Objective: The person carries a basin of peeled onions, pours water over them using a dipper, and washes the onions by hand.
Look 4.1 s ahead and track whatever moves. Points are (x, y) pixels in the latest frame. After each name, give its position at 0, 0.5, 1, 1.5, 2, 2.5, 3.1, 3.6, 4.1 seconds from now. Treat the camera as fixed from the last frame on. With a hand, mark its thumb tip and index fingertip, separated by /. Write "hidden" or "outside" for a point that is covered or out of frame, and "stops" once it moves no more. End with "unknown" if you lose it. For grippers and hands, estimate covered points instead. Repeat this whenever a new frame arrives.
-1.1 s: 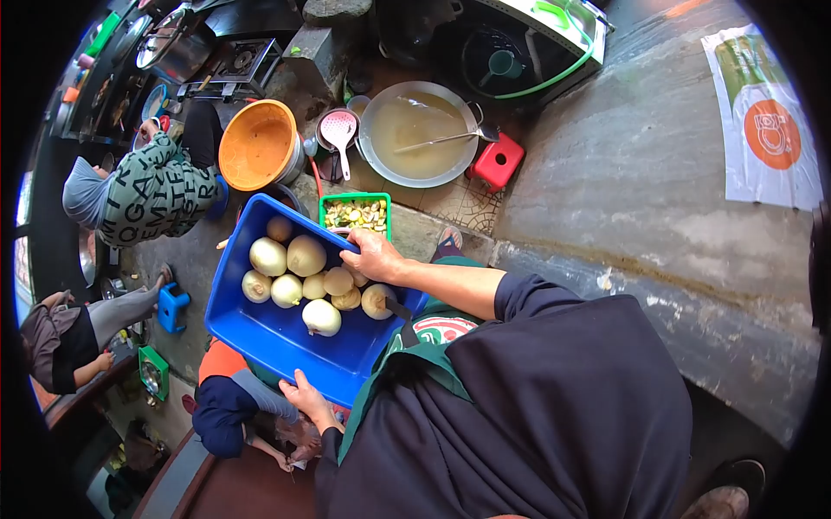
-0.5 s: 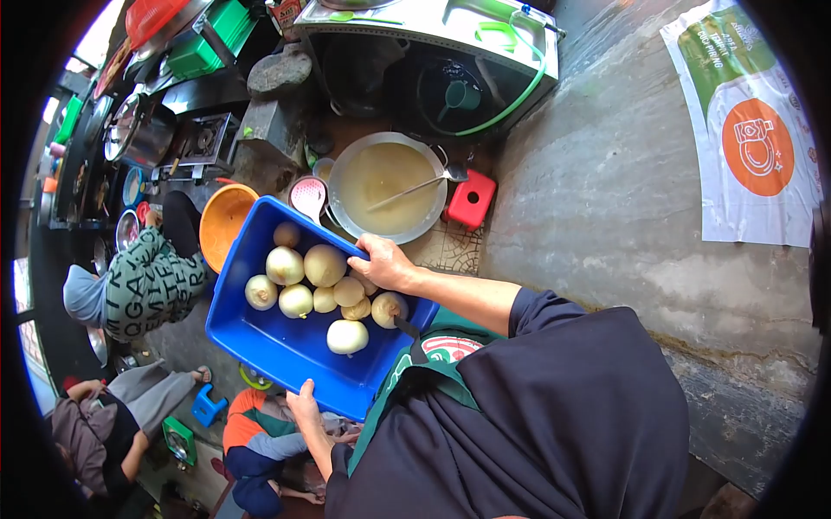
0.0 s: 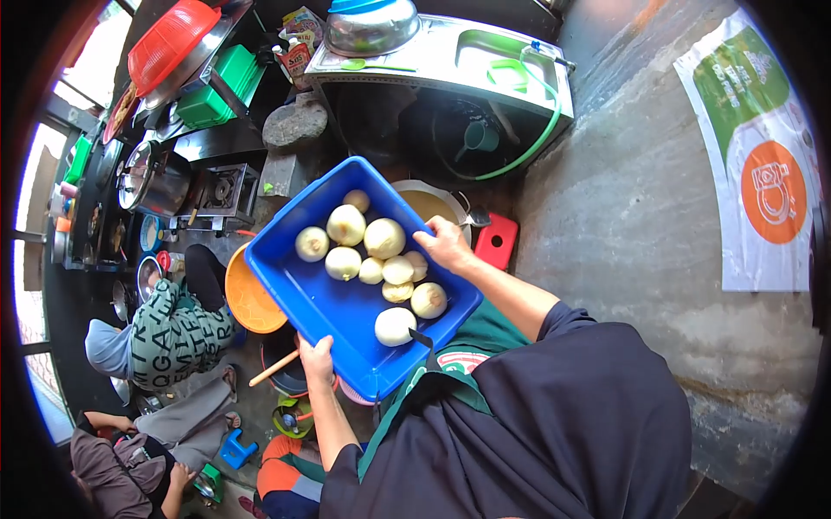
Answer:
blue plastic basin of peeled onions: (362, 276) (441, 123) (461, 88) (458, 88) (456, 87) (451, 89) (383, 268) (357, 358) (394, 325)
left hand: (328, 337)/(312, 315) (403, 155)/(393, 138) (433, 108)/(423, 96) (429, 109)/(419, 97) (432, 109)/(420, 97) (425, 116)/(405, 100) (367, 334)/(342, 322) (309, 420)/(315, 425) (329, 375)/(332, 386)
right hand: (416, 235)/(426, 231) (486, 94)/(491, 97) (497, 69)/(500, 72) (542, 49)/(531, 45) (524, 41)/(532, 39) (480, 57)/(489, 64) (407, 223)/(410, 215) (389, 323)/(385, 313) (469, 278)/(472, 290)

